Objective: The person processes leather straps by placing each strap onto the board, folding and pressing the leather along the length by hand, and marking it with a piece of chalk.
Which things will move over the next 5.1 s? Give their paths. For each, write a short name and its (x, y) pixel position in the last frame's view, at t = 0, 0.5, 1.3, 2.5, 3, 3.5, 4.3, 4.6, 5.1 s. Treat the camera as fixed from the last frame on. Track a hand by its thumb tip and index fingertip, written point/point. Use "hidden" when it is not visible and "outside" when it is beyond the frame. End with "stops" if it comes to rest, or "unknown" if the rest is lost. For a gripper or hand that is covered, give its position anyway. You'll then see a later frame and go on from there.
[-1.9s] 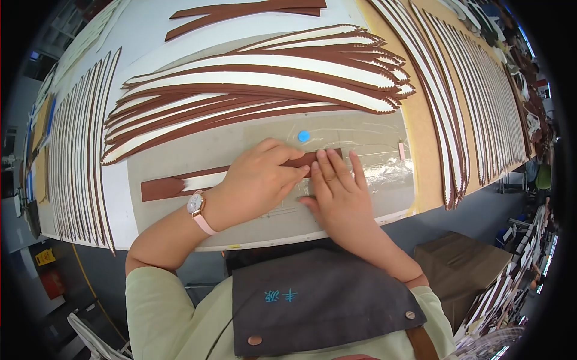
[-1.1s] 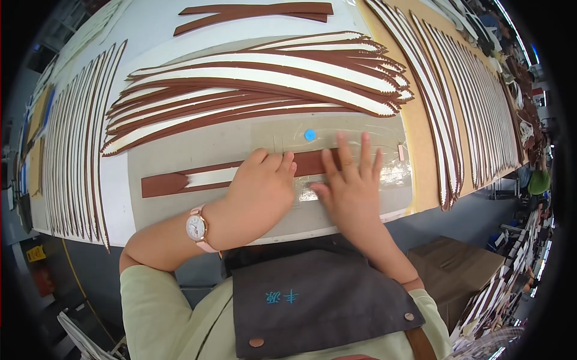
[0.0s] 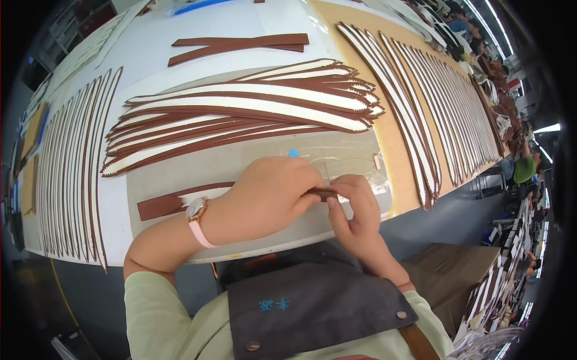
folded brown leather strap: (233, 191) (248, 206) (237, 206) (224, 198) (258, 206) (275, 191) (283, 183) (292, 192) (286, 179)
left hand: (313, 203)/(314, 191) (310, 238)/(325, 227) (327, 244)/(326, 229) (318, 200)/(304, 206) (322, 172)/(317, 179) (305, 148)/(317, 143) (309, 167)/(320, 153) (315, 181)/(328, 162) (308, 162)/(318, 146)
right hand: (327, 202)/(330, 190) (341, 234)/(339, 223) (318, 230)/(322, 220) (289, 219)/(310, 232) (367, 186)/(333, 188) (331, 163)/(319, 156) (326, 159)/(309, 164) (366, 149)/(345, 171) (383, 143)/(344, 163)

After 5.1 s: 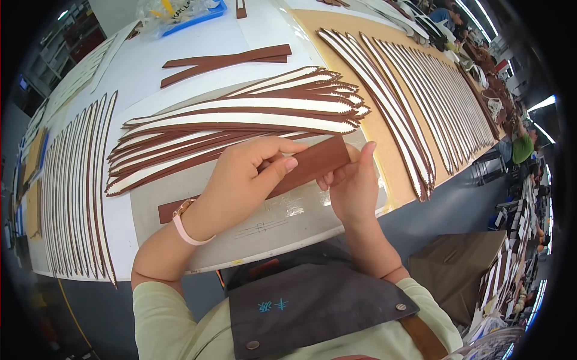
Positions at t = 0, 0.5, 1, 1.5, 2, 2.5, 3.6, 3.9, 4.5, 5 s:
folded brown leather strap: (275, 183) (259, 193) (264, 193) (254, 191) (257, 188) (256, 188) (234, 196) (232, 196) (223, 199) (221, 201)
blue chalk piece: (285, 160) (285, 160) (285, 160) (285, 160) (285, 160) (285, 160) (285, 160) (285, 160) (280, 165) (268, 176)
left hand: (293, 165)/(301, 149) (302, 180)/(318, 143) (269, 191)/(290, 164) (257, 206)/(270, 178) (254, 206)/(267, 177) (254, 206)/(268, 178) (249, 212)/(264, 191) (249, 213)/(263, 189) (251, 214)/(260, 191) (253, 212)/(259, 192)
right hand: (362, 139)/(328, 162) (317, 173)/(312, 183) (325, 170)/(321, 172) (325, 184)/(320, 165) (324, 183)/(320, 166) (324, 183)/(319, 167) (323, 181)/(318, 166) (325, 182)/(317, 165) (281, 164)/(285, 160) (267, 176)/(268, 171)

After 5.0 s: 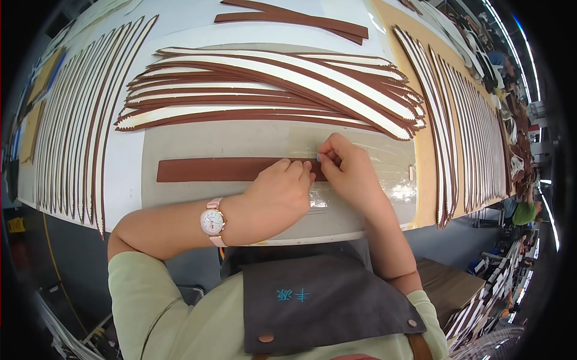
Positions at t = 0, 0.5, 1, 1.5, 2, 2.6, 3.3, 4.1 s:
folded brown leather strap: (260, 169) (259, 169) (258, 168) (259, 168) (262, 167) (268, 166) (288, 38) (290, 36)
blue chalk piece: (319, 157) (329, 159) (318, 181) (335, 165) (351, 147) stops
brown strap with white lining: (293, 76) (293, 76) (293, 76) (293, 76) (293, 76) (293, 76) (293, 76) (302, 85)
left hand: (293, 193)/(306, 172) (293, 192)/(304, 174) (294, 191)/(305, 174) (292, 193)/(305, 174) (288, 192)/(309, 176) (267, 180)/(277, 157) (298, 18)/outside (302, 97)/(334, 75)
right hand: (321, 157)/(323, 153) (331, 158)/(333, 157) (322, 183)/(324, 179) (336, 167)/(338, 164) (517, 322)/(478, 337) (501, 328)/(486, 332) (511, 319)/(492, 319) (415, 145)/(417, 138)

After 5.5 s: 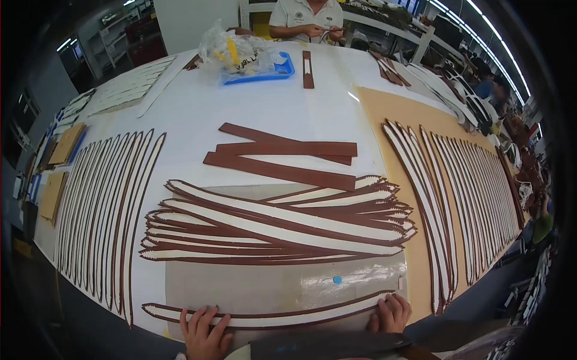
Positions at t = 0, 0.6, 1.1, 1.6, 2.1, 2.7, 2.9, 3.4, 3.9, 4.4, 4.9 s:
brown strap with white lining: (270, 320) (284, 296) (279, 285) (280, 285) (282, 288) (282, 283) (283, 282) (283, 283) (287, 286) (284, 287) (289, 288)
left hand: (228, 333)/(224, 319) (217, 315)/(202, 298) (219, 314)/(202, 300) (212, 304)/(194, 286) (224, 307)/(216, 290) (222, 303)/(218, 288) (221, 302)/(217, 287) (222, 303)/(220, 289) (292, 316)/(307, 301) (299, 311)/(307, 303) (323, 312)/(341, 305)
right hand: (373, 316)/(381, 302) (373, 307)/(385, 290) stops

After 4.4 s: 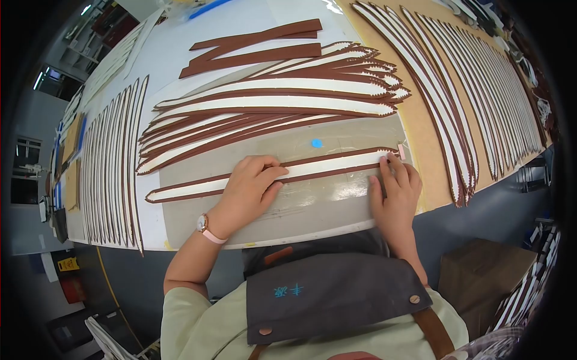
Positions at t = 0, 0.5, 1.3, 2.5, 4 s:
brown strap with white lining: (275, 174) (282, 172) (284, 169) (281, 167) (257, 177)
left hand: (278, 185)/(284, 173) (304, 184)/(323, 173) (318, 177)/(340, 170) (319, 177)/(341, 167) (308, 173)/(320, 160)

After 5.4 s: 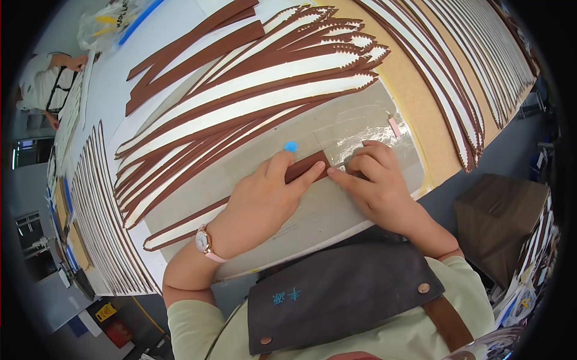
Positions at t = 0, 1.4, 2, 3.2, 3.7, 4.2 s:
brown strap with white lining: (239, 200) (227, 210) (225, 208) (222, 210) (220, 222) (199, 238)
left hand: (293, 189)/(320, 167) (287, 199)/(294, 179) (285, 196)/(294, 182) (283, 205)/(281, 183) (305, 200)/(299, 191) (282, 209)/(286, 205)
right hand: (349, 185)/(336, 171) (336, 185)/(330, 172) (334, 192)/(325, 174) (323, 193)/(322, 157) (317, 195)/(313, 187) (285, 213)/(305, 215)

